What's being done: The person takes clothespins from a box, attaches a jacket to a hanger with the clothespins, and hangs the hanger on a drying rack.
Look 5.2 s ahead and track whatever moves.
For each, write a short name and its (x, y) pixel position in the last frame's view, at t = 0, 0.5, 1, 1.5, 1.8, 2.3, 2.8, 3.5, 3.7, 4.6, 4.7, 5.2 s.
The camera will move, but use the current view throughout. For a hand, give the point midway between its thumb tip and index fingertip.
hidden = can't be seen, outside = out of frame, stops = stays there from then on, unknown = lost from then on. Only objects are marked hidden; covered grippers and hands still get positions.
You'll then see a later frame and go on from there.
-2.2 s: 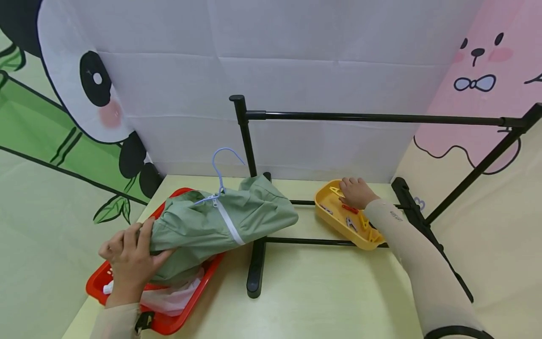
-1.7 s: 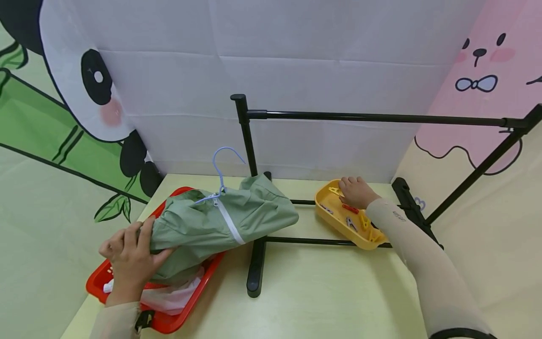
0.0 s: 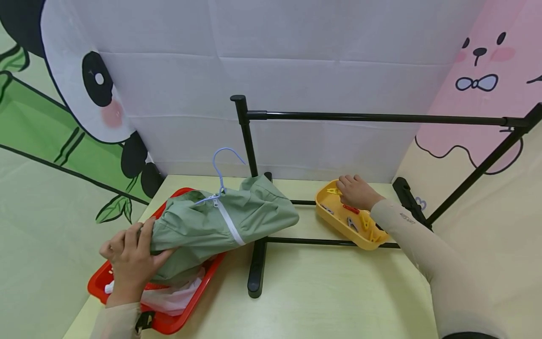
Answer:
yellow clothespin: (334, 191) (329, 191) (326, 190) (324, 191) (322, 191) (320, 191) (317, 190) (309, 192) (307, 193) (300, 193) (299, 194) (293, 196)
right hand: (332, 194) (327, 194) (324, 193) (320, 194) (319, 193) (317, 193) (314, 192) (307, 194) (305, 193) (300, 194) (299, 195) (294, 196)

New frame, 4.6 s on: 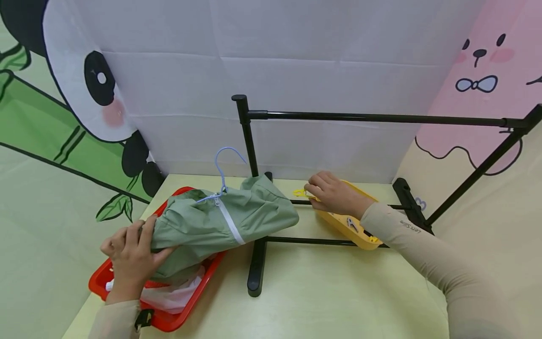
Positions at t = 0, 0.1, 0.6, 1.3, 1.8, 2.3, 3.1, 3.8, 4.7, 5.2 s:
yellow clothespin: (301, 193) (300, 194) (294, 196) (285, 201) (278, 204) (269, 207) (256, 212) (245, 215) (230, 215) (219, 214)
right hand: (301, 194) (300, 194) (294, 195) (284, 203) (278, 204) (270, 206) (257, 210) (247, 212) (233, 212) (223, 210)

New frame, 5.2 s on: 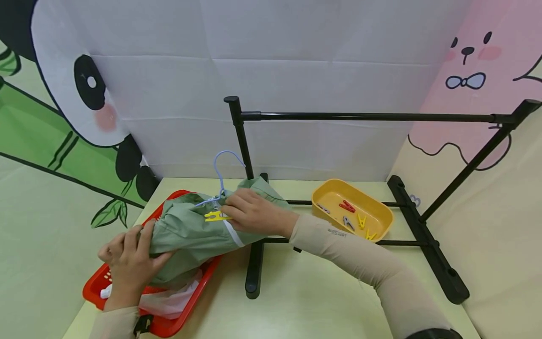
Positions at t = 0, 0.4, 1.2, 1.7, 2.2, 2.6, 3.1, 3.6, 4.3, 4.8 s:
yellow clothespin: (215, 217) (207, 216) (199, 213) (200, 210) (202, 208) (203, 209) (207, 209) (209, 212) (207, 210) (206, 209)
left hand: (156, 233) (156, 232) (157, 232) (159, 231) (163, 229) (167, 226) stops
right hand: (219, 213) (213, 212) (203, 209) (205, 207) (207, 204) (206, 203) (205, 203) (203, 210) (204, 214) (217, 216)

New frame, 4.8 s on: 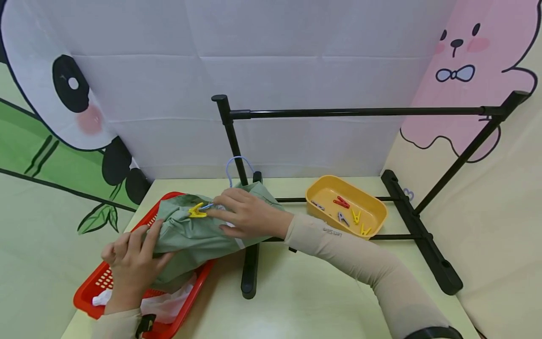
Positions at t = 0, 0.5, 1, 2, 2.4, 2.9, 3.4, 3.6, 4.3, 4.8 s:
right hand: (208, 218) (220, 215) (234, 212) (259, 204) (266, 202) (277, 197) (287, 193) (292, 193) (309, 193) (317, 196)

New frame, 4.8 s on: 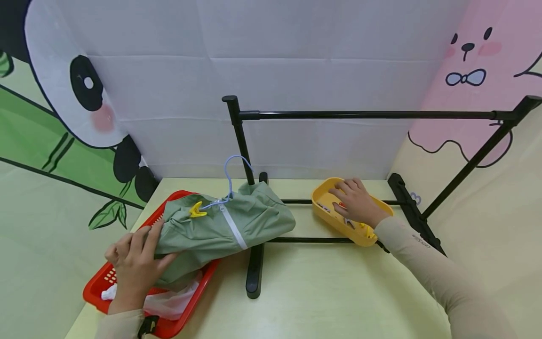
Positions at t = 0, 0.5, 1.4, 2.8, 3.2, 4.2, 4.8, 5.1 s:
right hand: (323, 197) (328, 200) (333, 206) (339, 214) (340, 215) (346, 220) stops

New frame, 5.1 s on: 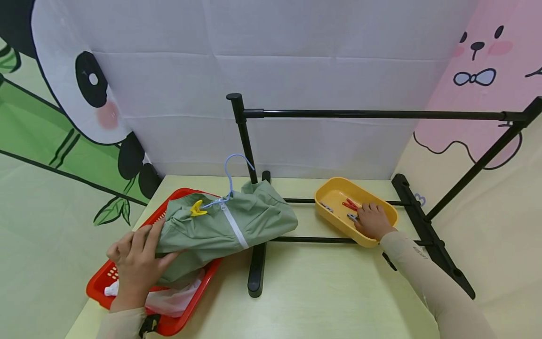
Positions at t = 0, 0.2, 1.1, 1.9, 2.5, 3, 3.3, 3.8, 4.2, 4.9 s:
gray clothespin: (352, 218) (352, 217) (354, 214) (353, 208) (353, 205) (351, 202) (351, 202) (349, 200) (347, 199) (344, 197)
right hand: (349, 220) (349, 219) (350, 215) (350, 212) (350, 209) (348, 206) (347, 205) (345, 203) (342, 200) (340, 200)

